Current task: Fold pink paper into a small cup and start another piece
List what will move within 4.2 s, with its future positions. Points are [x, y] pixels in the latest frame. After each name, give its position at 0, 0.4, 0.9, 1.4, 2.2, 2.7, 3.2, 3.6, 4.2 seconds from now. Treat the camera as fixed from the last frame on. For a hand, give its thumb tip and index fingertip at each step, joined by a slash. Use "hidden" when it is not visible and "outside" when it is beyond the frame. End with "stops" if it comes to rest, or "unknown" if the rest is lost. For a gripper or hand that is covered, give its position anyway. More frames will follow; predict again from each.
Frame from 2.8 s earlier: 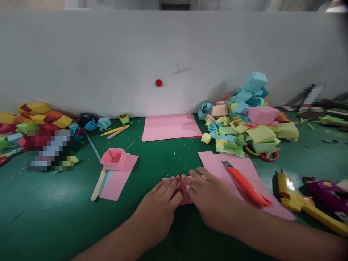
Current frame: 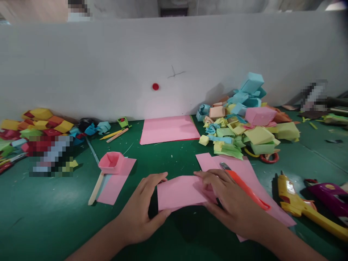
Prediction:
left hand: [166, 206]/[165, 175] [162, 194]/[161, 169] [165, 212]/[185, 195] [171, 211]/[184, 200] [162, 200]/[176, 197] [160, 191]/[165, 175] [172, 208]/[184, 200] [172, 206]/[183, 199] [168, 200]/[179, 192]
right hand: [205, 200]/[202, 191] [206, 187]/[211, 200] [206, 192]/[200, 168] [210, 186]/[202, 190] [221, 205]/[196, 203] [202, 193]/[196, 185] [205, 194]/[191, 179] [203, 203]/[189, 190] [199, 207]/[185, 190]

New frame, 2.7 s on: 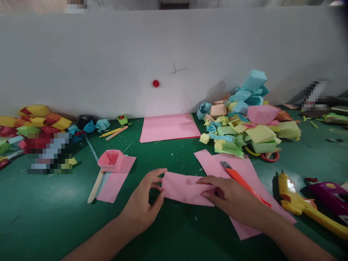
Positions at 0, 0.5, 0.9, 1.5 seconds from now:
left hand: [160, 190]/[165, 173] [172, 206]/[185, 198] [173, 204]/[183, 197] [168, 198]/[180, 190]
right hand: [202, 191]/[197, 183] [206, 192]/[191, 177] [203, 201]/[189, 188] [200, 205]/[186, 188]

